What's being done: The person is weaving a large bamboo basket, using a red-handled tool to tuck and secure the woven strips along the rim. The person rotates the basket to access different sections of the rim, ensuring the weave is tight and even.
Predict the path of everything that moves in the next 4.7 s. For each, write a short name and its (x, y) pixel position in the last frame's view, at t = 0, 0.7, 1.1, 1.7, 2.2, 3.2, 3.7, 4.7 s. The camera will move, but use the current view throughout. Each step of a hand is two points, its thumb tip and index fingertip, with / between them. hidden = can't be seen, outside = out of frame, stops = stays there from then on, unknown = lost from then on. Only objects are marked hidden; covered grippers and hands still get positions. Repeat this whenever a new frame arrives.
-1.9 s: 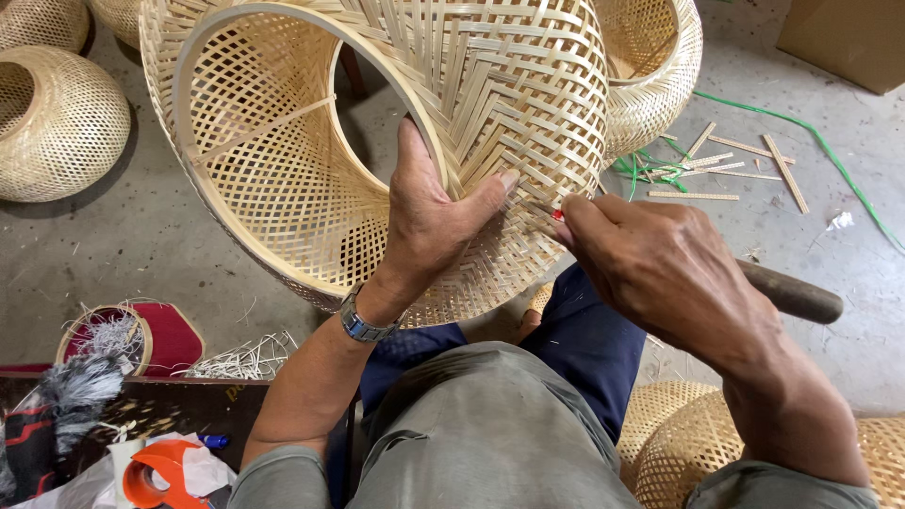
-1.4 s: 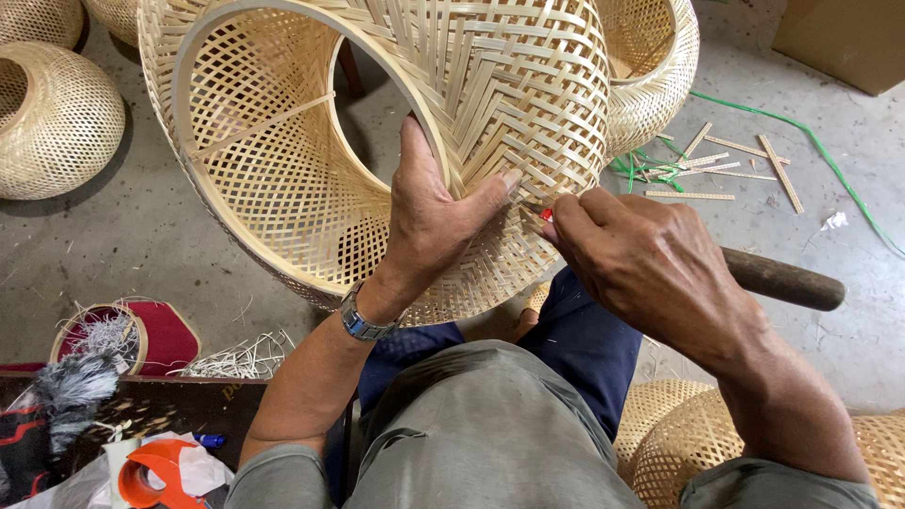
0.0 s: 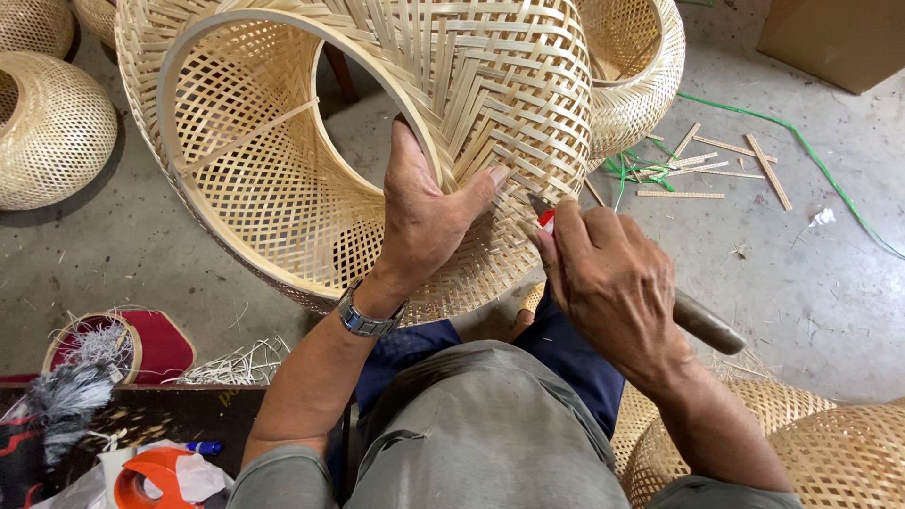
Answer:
wooden-handled knife with red band: (636, 276) (642, 275) (622, 276) (606, 274) (557, 305) (535, 299) (537, 295) (633, 221)
left hand: (501, 168)/(455, 111) (490, 162)/(461, 113) (487, 164)/(462, 122) (457, 144)/(453, 123) (457, 143)/(453, 120) (452, 140)/(445, 123) (452, 169)/(439, 116) (464, 168)/(443, 123)
right hand: (536, 232)/(563, 212) (536, 218)/(565, 231) (533, 220)/(560, 226) (562, 235)/(585, 208) (511, 297)/(527, 197) (496, 298)/(515, 182) (506, 290)/(510, 184) (569, 181)/(617, 117)

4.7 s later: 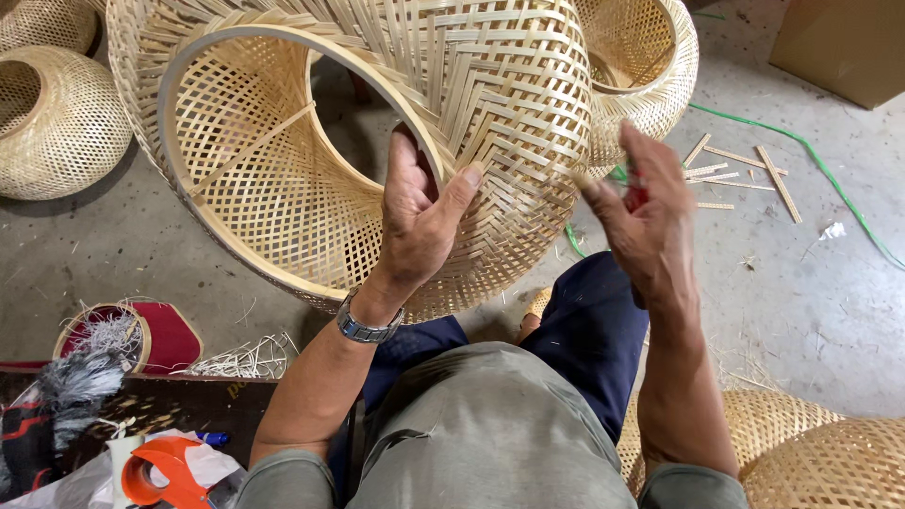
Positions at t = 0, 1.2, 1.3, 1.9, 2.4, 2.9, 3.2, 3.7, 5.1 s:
large woven bamboo basket: (353, 124) (287, 89) (287, 90) (281, 104) (282, 102) (264, 88) (260, 80) (300, 97) (374, 80)
wooden-handled knife with red band: (638, 226) (522, 218) (521, 218) (525, 229) (552, 248) (570, 260) (576, 218) (560, 221) (611, 203)
left hand: (472, 168)/(453, 124) (437, 125)/(430, 128) (437, 128)/(425, 125) (458, 148)/(430, 123) (454, 143)/(433, 125) (395, 119)/(346, 72) (341, 95)/(363, 99) outside (515, 190)/(522, 183)
right hand: (576, 185)/(625, 123) (488, 201)/(530, 121) (484, 200)/(527, 119) (487, 181)/(514, 121) (493, 186)/(507, 136) (558, 173)/(559, 163) (551, 145)/(576, 113) (518, 150)/(528, 125) (580, 166)/(611, 76)

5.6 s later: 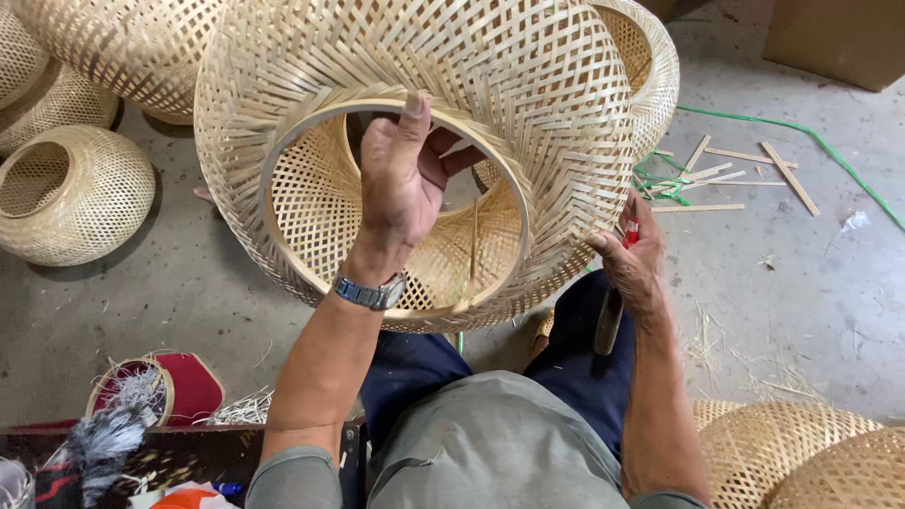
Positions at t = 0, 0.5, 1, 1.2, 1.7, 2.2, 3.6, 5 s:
large woven bamboo basket: (413, 141) (400, 142) (365, 134) (357, 149) (363, 163) (365, 159) (353, 171) (364, 168)
wooden-handled knife with red band: (618, 283) (607, 296) (563, 294) (592, 265) (589, 269) (599, 306) (658, 210) (665, 229)
left hand: (413, 103)/(453, 125) (414, 78)/(445, 97) (378, 83)/(394, 143) (339, 80)/(364, 140) (470, 199)/(457, 174) (508, 210)/(472, 149) (511, 206)/(475, 147) (512, 214)/(474, 147)
right hand: (590, 235)/(617, 178) (594, 227)/(617, 193) (547, 250)/(543, 202) (558, 216)/(614, 165) (536, 228)/(595, 156) (618, 241)/(619, 214) (545, 211)/(551, 166) (548, 232)/(550, 203)

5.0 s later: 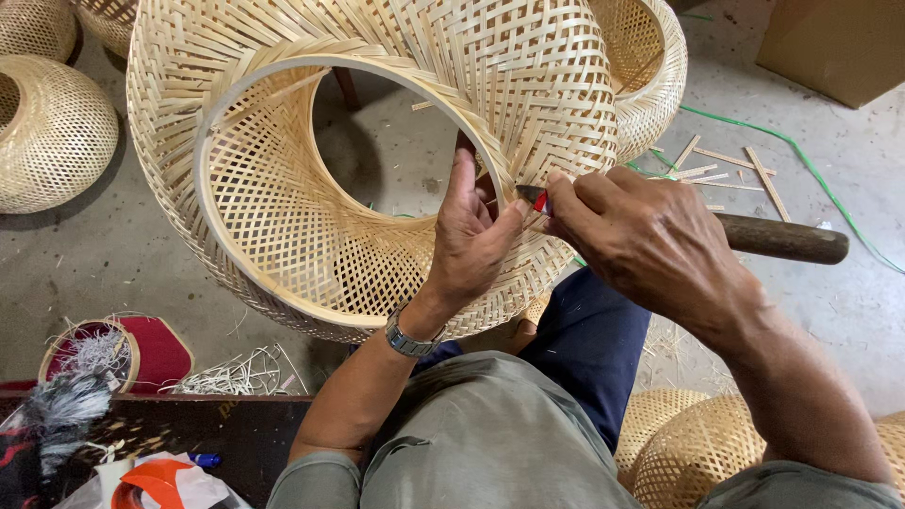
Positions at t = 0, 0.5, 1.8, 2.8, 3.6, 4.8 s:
large woven bamboo basket: (371, 134) (376, 132) (386, 135) (436, 161) (424, 125) (354, 84)
wooden-handled knife with red band: (682, 226) (673, 232) (714, 226) (753, 261) (631, 274) (601, 200)
left hand: (524, 197)/(490, 123) (522, 199)/(487, 122) (527, 218)/(511, 148) (536, 218)/(525, 156) (453, 200)/(443, 143) (460, 140)/(449, 136)
right hand: (560, 219)/(564, 190) (554, 225)/(552, 168) (565, 207)/(585, 180) (601, 246)/(637, 225) (582, 259)/(635, 173) (530, 193)/(634, 127)

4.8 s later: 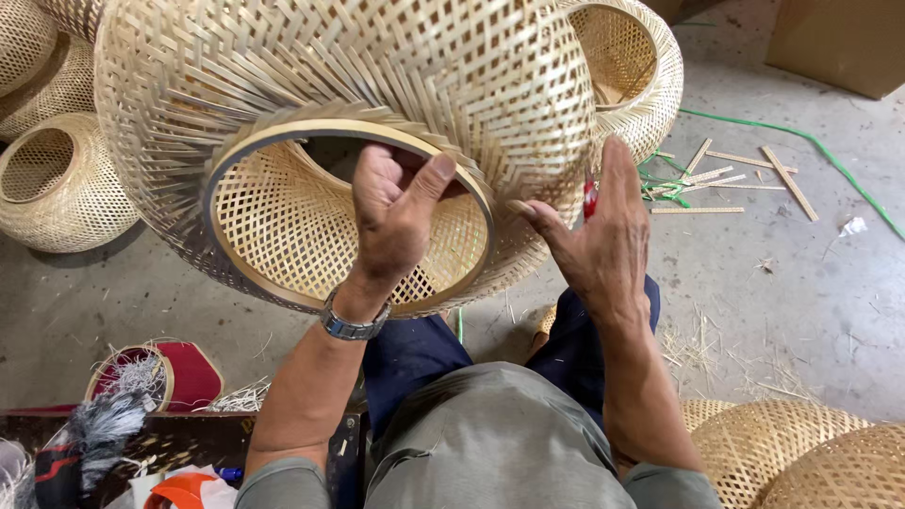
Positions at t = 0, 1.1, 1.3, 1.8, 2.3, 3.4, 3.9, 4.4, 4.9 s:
large woven bamboo basket: (346, 120) (400, 137) (413, 136) (427, 137) (344, 125) (361, 146) (358, 150) (362, 153) (376, 155)
wooden-handled knife with red band: (591, 212) (609, 235) (613, 237) (611, 268) (554, 292) (647, 199) (683, 192) (685, 195) (695, 169)
left hand: (445, 164)/(436, 161) (461, 168)/(466, 204) (420, 128)/(445, 158) (434, 101)/(435, 101) (387, 93)/(390, 105) (442, 146)/(449, 163) (455, 154)/(467, 158) (461, 164)/(476, 168) (472, 173)/(485, 175)
right hand: (522, 209)/(619, 140) (542, 217)/(622, 168) (548, 218)/(622, 177) (552, 248)/(627, 203) (507, 275)/(557, 225) (527, 195)/(538, 147) (555, 193)/(543, 136) (569, 180)/(545, 142) (548, 208)/(546, 158)

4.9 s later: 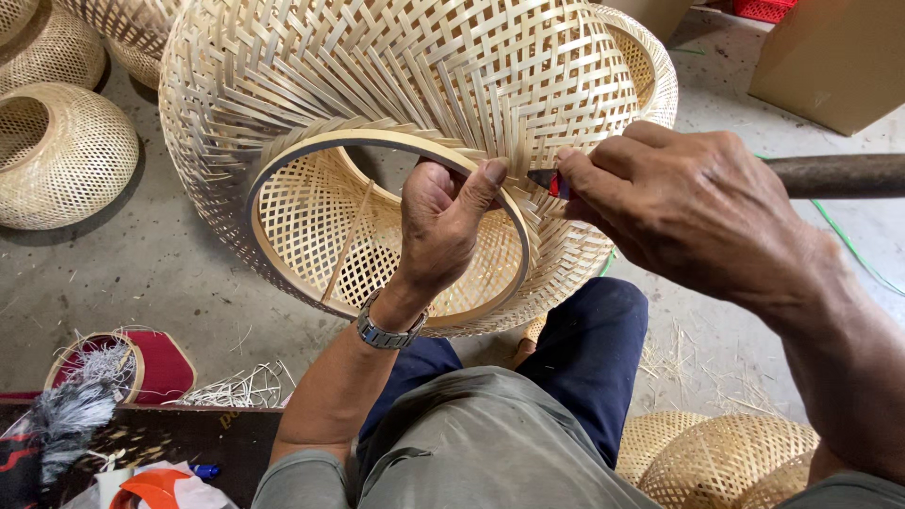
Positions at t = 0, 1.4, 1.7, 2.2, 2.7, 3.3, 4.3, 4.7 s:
large woven bamboo basket: (399, 147) (415, 155) (418, 159) (420, 160) (416, 153) (421, 151) (423, 137) (410, 118)
wooden-handled knife with red band: (721, 180) (651, 200) (648, 204) (644, 203) (646, 190) (612, 194) (624, 319) (591, 299)
left hand: (495, 171)/(506, 174) (499, 169)/(478, 165) (509, 171)/(498, 153) (489, 165)/(470, 195) (497, 145)/(495, 169) (485, 143)/(496, 181) (480, 109)/(505, 127) (506, 179)/(522, 189)
right hand: (572, 210)/(571, 160) (587, 173)/(644, 103) (577, 180)/(638, 114) (577, 179)/(636, 117) (579, 159)/(639, 95) (541, 176)/(632, 98) (594, 263)/(626, 238) (565, 258)/(609, 208)

